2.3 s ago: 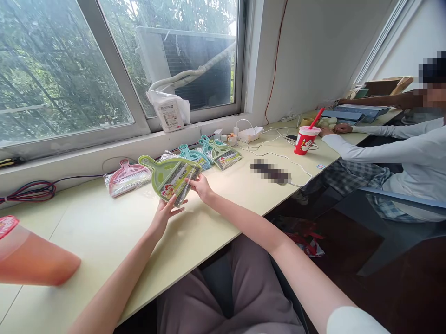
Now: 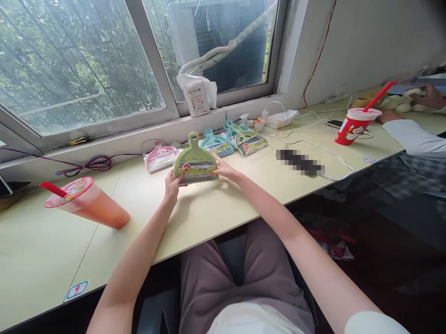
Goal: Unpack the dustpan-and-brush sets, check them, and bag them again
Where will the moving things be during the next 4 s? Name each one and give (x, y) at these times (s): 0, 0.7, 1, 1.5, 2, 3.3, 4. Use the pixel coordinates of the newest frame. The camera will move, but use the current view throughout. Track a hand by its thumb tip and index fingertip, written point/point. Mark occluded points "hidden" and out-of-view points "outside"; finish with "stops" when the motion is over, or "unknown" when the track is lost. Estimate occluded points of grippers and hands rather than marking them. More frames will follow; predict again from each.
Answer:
green dustpan-and-brush set in clear bag: (195, 163) (236, 131) (241, 136) (219, 151) (215, 148) (213, 143) (212, 143)
teal dustpan-and-brush set in clear bag: (217, 145) (217, 145) (210, 141) (203, 135) hidden hidden hidden
left hand: (185, 174)/(182, 170) (214, 168)/(208, 150) (211, 159)/(210, 158) (203, 156)/(203, 157) (201, 150)/(197, 146) (209, 152)/(201, 146) (208, 151)/(196, 147)
right hand: (207, 174)/(206, 156) (250, 141)/(251, 131) (255, 144)/(257, 135) (234, 153)/(232, 142) (235, 149)/(229, 140) (225, 150)/(224, 150) (225, 148)/(220, 145)

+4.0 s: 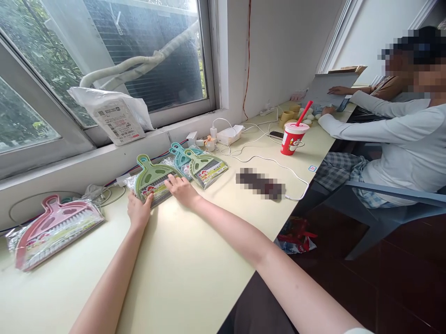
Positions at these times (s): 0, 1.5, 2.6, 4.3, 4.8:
pink dustpan: (59, 229) (59, 229) (59, 229) (131, 212) (113, 224)
pink hand brush with white bristles: (60, 232) (60, 232) (60, 232) (131, 214) (115, 225)
colorful printed label card: (63, 240) (63, 240) (63, 240) (137, 222) (129, 229)
clear plastic bag: (57, 232) (57, 232) (57, 232) (130, 214) (113, 226)
left hand: (152, 193)/(133, 190) (151, 192)/(133, 187) (149, 188)/(121, 185) (109, 247)/(106, 233) unknown
right hand: (174, 186)/(167, 182) (174, 191)/(169, 179) (171, 189)/(167, 191) (141, 232)/(125, 233) (144, 254)/(121, 265)

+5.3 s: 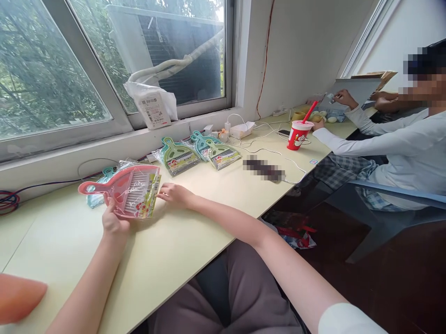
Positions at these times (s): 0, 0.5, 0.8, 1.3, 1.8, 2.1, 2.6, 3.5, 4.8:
pink dustpan: (131, 192) (145, 186) (143, 189) (160, 174) (160, 174) (164, 174) (164, 175) (157, 184) (160, 193)
pink hand brush with white bristles: (135, 192) (148, 186) (147, 189) (162, 175) (162, 176) (165, 175) (165, 176) (159, 184) (162, 185)
colorful printed label card: (150, 195) (163, 189) (162, 192) (174, 181) (170, 185) (173, 181) (173, 182) (172, 184) hidden
clear plastic bag: (133, 193) (143, 188) (133, 191) (156, 173) (157, 174) (161, 175) (158, 179) (81, 209) (77, 218)
left hand: (113, 197)/(111, 190) (108, 198)/(120, 190) (93, 208)/(102, 200) (146, 193)/(151, 194) (154, 194)/(163, 196) (153, 198)/(160, 197) (148, 196)/(148, 198) (71, 223)/(63, 222) (150, 198)/(145, 187)
right hand: (156, 197)/(159, 198) (159, 186)/(164, 184) (162, 190)/(164, 185) (173, 178)/(175, 176) (172, 182)/(176, 177) (176, 180)/(179, 177) (176, 180)/(179, 177) (174, 181)/(177, 179) (155, 188)/(158, 186)

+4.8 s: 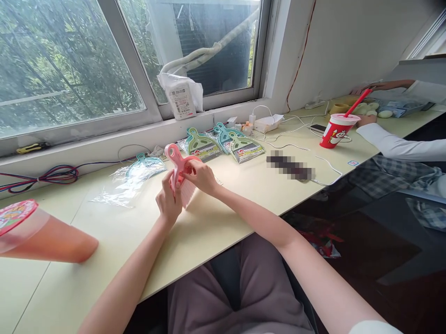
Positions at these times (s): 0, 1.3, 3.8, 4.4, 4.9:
pink dustpan: (184, 179) (175, 199) (201, 202) (180, 183) (170, 178)
pink hand brush with white bristles: (187, 172) (222, 186) (201, 202) (180, 185) (174, 179)
left hand: (177, 182)/(172, 171) (164, 186)/(163, 191) (190, 186)/(189, 183) (170, 179)/(170, 179) (169, 180)/(161, 178)
right hand: (181, 173)/(184, 172) (216, 178)/(223, 173) unknown

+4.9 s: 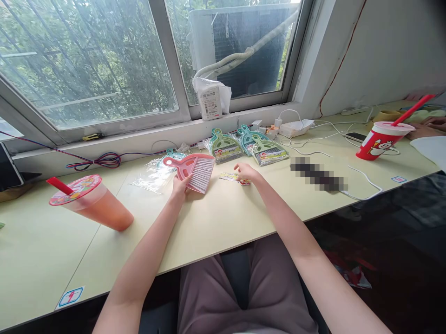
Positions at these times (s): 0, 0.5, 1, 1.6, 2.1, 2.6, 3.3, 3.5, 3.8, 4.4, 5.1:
pink dustpan: (194, 172) (204, 171) (204, 171) (207, 166) (203, 173) (206, 175) (205, 164) (204, 165) (206, 161) (206, 162) (210, 162)
pink hand brush with white bristles: (197, 173) (205, 171) (205, 171) (208, 166) (204, 173) (207, 175) (206, 164) (204, 166) (207, 163) (207, 163) (210, 164)
colorful printed label card: (234, 177) (217, 171) (216, 174) (215, 168) (212, 175) (214, 176) (214, 167) (212, 168) (214, 168) (214, 169) (218, 173)
clear plastic bag: (152, 178) (152, 178) (152, 178) (152, 178) (157, 179) (166, 176) (180, 157) (194, 159) (200, 161) (203, 162) (208, 163)
left hand: (194, 173)/(187, 170) (203, 173)/(195, 171) (209, 179)/(195, 172) (180, 168)/(184, 169) (174, 183)/(173, 183) (174, 175)/(179, 172) (172, 163)/(151, 162) (192, 166)/(191, 160) (200, 169)/(203, 164) (206, 172)/(195, 168) (210, 175)/(197, 165)
right hand: (236, 182)/(234, 172) (211, 171)/(214, 169) (214, 173)/(221, 168) (217, 172)/(218, 167) (214, 177)/(213, 172) (215, 178)/(215, 173) (213, 170)/(217, 165) (211, 171)/(215, 167) (213, 170)/(218, 167) (214, 173)/(218, 168) (222, 166)/(223, 166)

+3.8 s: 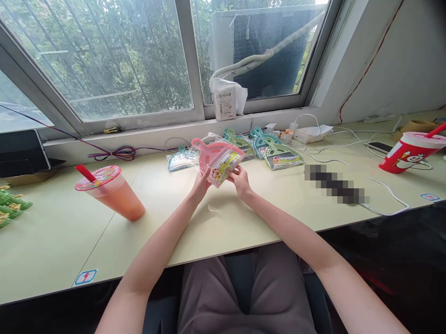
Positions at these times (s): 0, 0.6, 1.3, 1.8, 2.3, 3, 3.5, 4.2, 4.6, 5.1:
pink dustpan: (219, 161) (218, 161) (222, 161) (233, 157) (228, 164) (225, 163) (213, 170) (221, 168) (225, 161) (244, 149)
pink hand brush with white bristles: (220, 162) (219, 162) (222, 163) (234, 160) (229, 166) (225, 165) (214, 171) (221, 170) (226, 163) (244, 152)
colorful printed label card: (226, 168) (226, 169) (229, 173) (238, 168) (234, 172) (231, 171) (218, 175) (223, 175) (227, 169) (244, 159)
clear plastic bag: (216, 160) (218, 161) (223, 161) (233, 158) (228, 166) (225, 166) (215, 171) (223, 169) (229, 162) (246, 149)
left hand: (212, 167)/(215, 163) (218, 171)/(207, 166) (222, 174)/(209, 163) (226, 173)/(226, 171) (229, 180)/(219, 174) (225, 179)/(212, 173) (204, 178)/(203, 170) (212, 172)/(214, 172) (220, 171)/(216, 171) (232, 160)/(230, 162)
right hand: (225, 169)/(230, 167) (225, 172)/(229, 168) (234, 167)/(235, 167) (242, 162)/(244, 163) (242, 165)/(240, 166) (237, 165)/(234, 167) (234, 172)/(231, 170) (233, 172)/(233, 165) (240, 166)/(242, 158) (260, 158)/(257, 152)

